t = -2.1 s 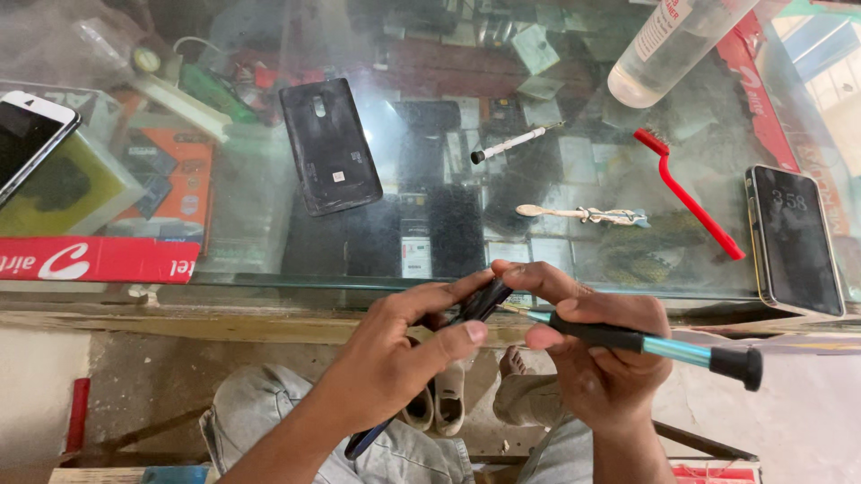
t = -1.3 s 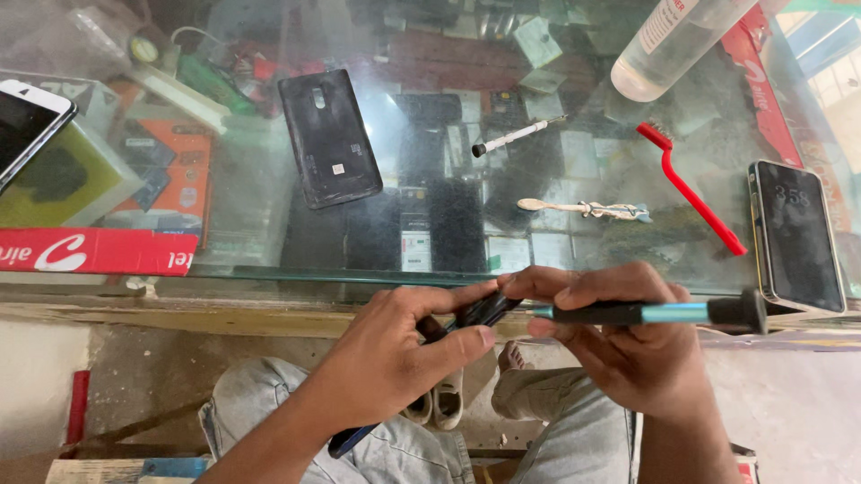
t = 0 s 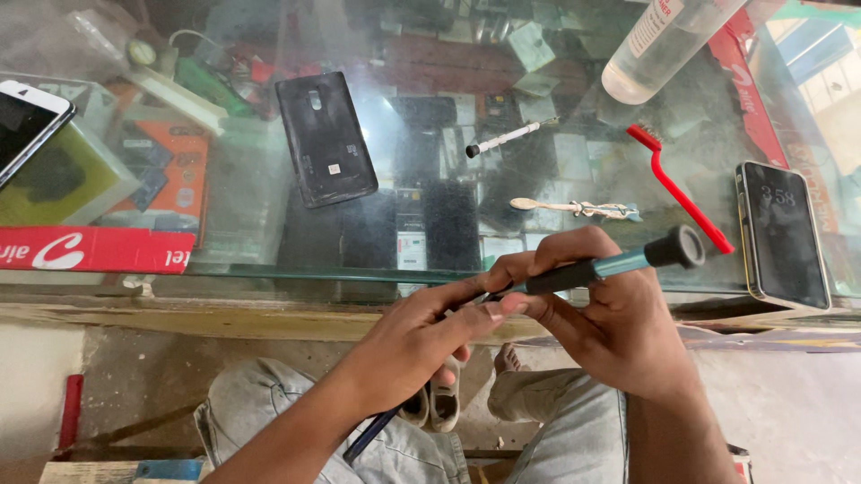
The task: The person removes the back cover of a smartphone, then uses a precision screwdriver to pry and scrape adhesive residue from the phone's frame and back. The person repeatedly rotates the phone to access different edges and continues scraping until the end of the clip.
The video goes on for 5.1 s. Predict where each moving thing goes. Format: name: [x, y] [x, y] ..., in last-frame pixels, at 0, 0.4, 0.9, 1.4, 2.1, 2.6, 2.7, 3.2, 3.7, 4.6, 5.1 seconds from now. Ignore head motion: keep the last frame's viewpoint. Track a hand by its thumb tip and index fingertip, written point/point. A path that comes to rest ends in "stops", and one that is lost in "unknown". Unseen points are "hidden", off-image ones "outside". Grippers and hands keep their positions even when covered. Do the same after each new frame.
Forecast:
black smartphone without back cover: [424, 366] [437, 336] [449, 334] [454, 298] [491, 288] [503, 283] [504, 275] [505, 274] [507, 285] [472, 312] [469, 309]
black and teal precision screwdriver: [585, 273] [613, 340] [614, 376] [717, 256] [545, 329] [539, 314] [540, 313] [546, 315] [555, 295] [589, 372] [579, 366]
left hand: [495, 307]/[503, 285] [487, 307]/[486, 257] [501, 325]/[483, 247] [517, 283]/[493, 196] [505, 251]/[489, 175] [468, 250]/[488, 208] [470, 254]/[488, 222] [462, 268]/[490, 246] [497, 271]/[485, 164] [493, 311]/[462, 191] [491, 299]/[462, 194]
right hand: [516, 304]/[540, 268] [522, 318]/[547, 302] [531, 330]/[561, 326] [643, 249]/[648, 271] [465, 343]/[527, 302] [457, 324]/[533, 285] [458, 323]/[537, 287] [453, 332]/[537, 283] [511, 301]/[521, 256] [527, 319]/[550, 317] [520, 305]/[542, 308]

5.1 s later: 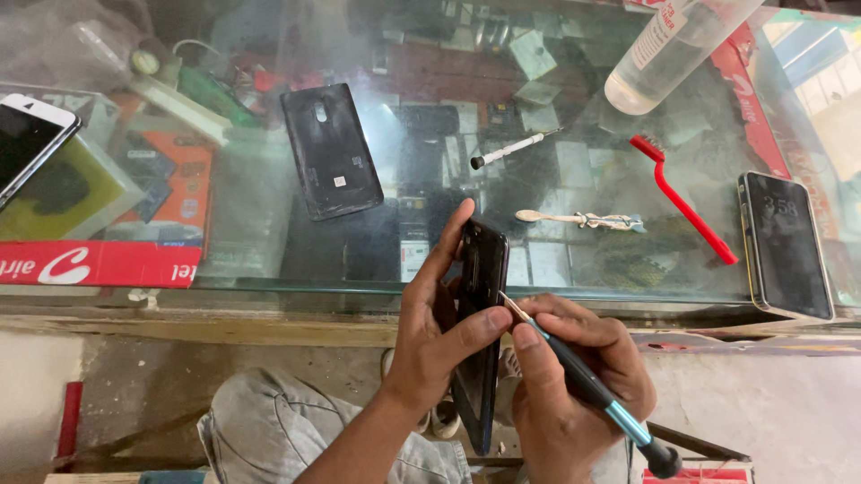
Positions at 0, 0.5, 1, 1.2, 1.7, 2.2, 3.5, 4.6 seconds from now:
black smartphone without back cover: [478, 325] [484, 328] [491, 339] [494, 344] [484, 331] [485, 337] [473, 264] [436, 227]
black and teal precision screwdriver: [588, 383] [599, 386] [599, 406] [630, 387] [623, 399] [647, 385] [619, 284] [544, 266]
left hand: [501, 316]/[469, 208] [514, 329]/[475, 209] [521, 352]/[499, 217] [527, 362]/[506, 221] [524, 345]/[486, 216] [522, 360]/[499, 228] [521, 248]/[500, 166] [479, 234]/[469, 179]
right hand: [528, 321]/[550, 324] [534, 323]/[548, 326] [543, 329]/[564, 340] [555, 328]/[569, 336] [541, 321]/[568, 335] [554, 321]/[574, 334] [533, 239]/[560, 249] [497, 231]/[511, 230]

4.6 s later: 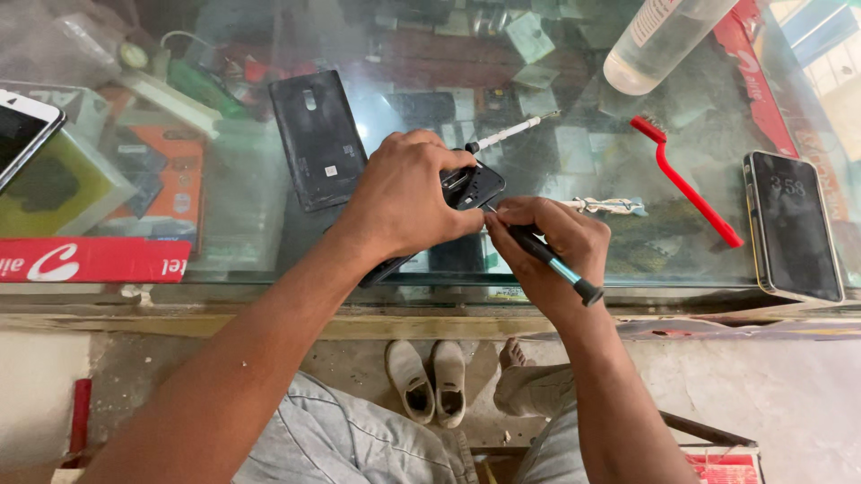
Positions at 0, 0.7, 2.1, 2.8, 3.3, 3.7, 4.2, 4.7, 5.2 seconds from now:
black smartphone without back cover: [430, 215] [440, 202] [436, 200] [431, 200] [446, 204] [427, 216] [428, 215] [505, 307] [511, 327]
black and teal precision screwdriver: [541, 251] [539, 247] [527, 249] [526, 261] [582, 216] [644, 183] [590, 162] [635, 150] [635, 150]
left hand: [474, 220]/[464, 165] [472, 184]/[436, 206] [468, 203]/[430, 209] [475, 213]/[470, 186] [468, 208]/[487, 144] [473, 241]/[477, 167] [431, 221]/[448, 132] [467, 276]/[501, 250] [454, 278]/[492, 299]
right hand: [492, 217]/[507, 216] [488, 213]/[503, 207] [474, 210]/[494, 203] [473, 236]/[488, 225] [508, 191]/[522, 177] [588, 192]/[603, 169] [606, 192]/[617, 185] [491, 325]/[501, 290] [546, 343]/[533, 313]

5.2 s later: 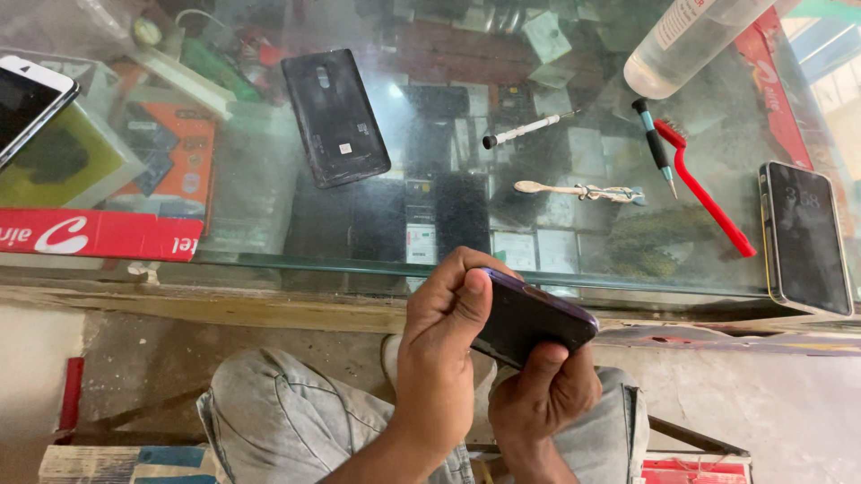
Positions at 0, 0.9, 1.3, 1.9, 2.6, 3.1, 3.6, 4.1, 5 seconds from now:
black smartphone without back cover: [525, 323] [525, 341] [488, 314] [486, 354] [456, 300] [445, 258] [447, 255] stops
black and teal precision screwdriver: [657, 147] [657, 147] [657, 147] [657, 147] [657, 147] [656, 125] [579, 241] [548, 244] [531, 254]
left hand: [474, 270]/[508, 293] [472, 313]/[508, 308] [502, 264]/[475, 227] [513, 279]/[510, 254] [510, 314]/[465, 197] [486, 231]/[459, 154] [491, 237]/[454, 158] [504, 247]/[455, 163] [503, 240]/[448, 161]
right hand: [559, 340]/[543, 311] [565, 365]/[546, 336] [540, 327]/[548, 284] [541, 331]/[542, 274] [608, 223]/[607, 208] [660, 140]/[675, 138] [592, 269]/[585, 228] [518, 232]/[544, 242] [516, 236]/[545, 251]

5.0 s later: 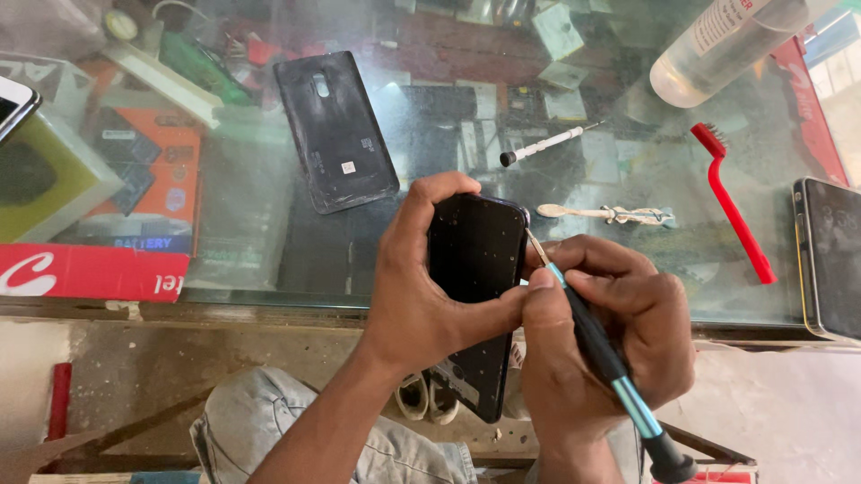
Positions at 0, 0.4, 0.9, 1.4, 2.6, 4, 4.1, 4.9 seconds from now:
black smartphone without back cover: [476, 298] [486, 313] [489, 312] [487, 315] [507, 326] [507, 349] [510, 354] [501, 322]
black and teal precision screwdriver: [600, 350] [683, 342] [658, 379] [632, 392] [748, 361] [727, 455] [705, 473] [675, 432]
left hand: [536, 286]/[472, 194] [560, 340]/[491, 223] [559, 359]/[484, 226] [553, 326]/[480, 218] [544, 355]/[543, 287] [546, 366]/[513, 310] [545, 375]/[504, 329] [556, 344]/[487, 250]
right hand: [549, 281]/[583, 300] [642, 272]/[645, 271] [609, 321]/[613, 311] [570, 311]/[593, 326] [590, 287]/[581, 267] [625, 379]/[654, 363] [612, 398]/[646, 386] [595, 340]/[627, 355]

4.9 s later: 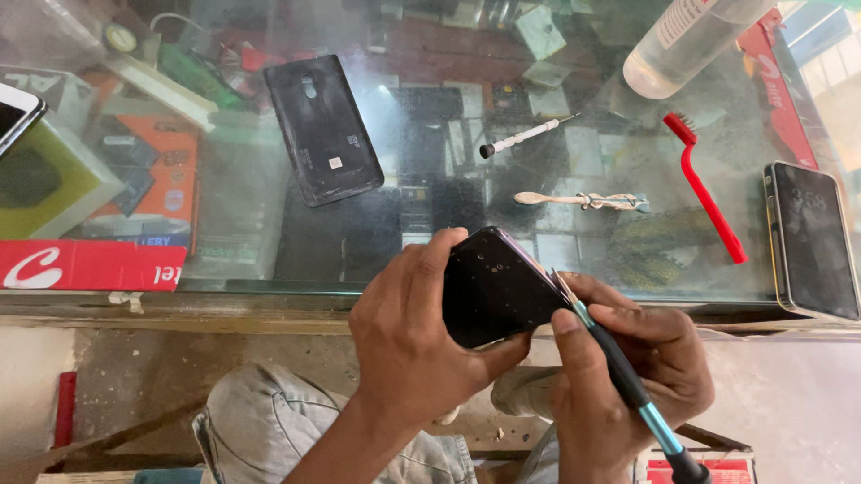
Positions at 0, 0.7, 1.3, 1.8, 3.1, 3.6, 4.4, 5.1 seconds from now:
black smartphone without back cover: [478, 296] [479, 301] [453, 310] [447, 312] [482, 293] [483, 317] [482, 360] [481, 330]
black and teal precision screwdriver: [622, 372] [635, 380] [666, 370] [637, 403] [673, 371] [661, 317] [627, 331] [655, 293]
left hand: [532, 317]/[461, 228] [520, 324]/[454, 232] [504, 334]/[451, 245] [499, 327]/[448, 253] [541, 322]/[467, 231] [470, 287]/[474, 270] [482, 372]/[499, 294] [445, 319]/[507, 303]
right hand: [567, 311]/[598, 324] [571, 317]/[600, 333] [577, 320]/[603, 330] [560, 320]/[592, 344] [575, 308]/[608, 313] [566, 294]/[606, 286] [544, 298]/[568, 280] [580, 261]/[606, 260]

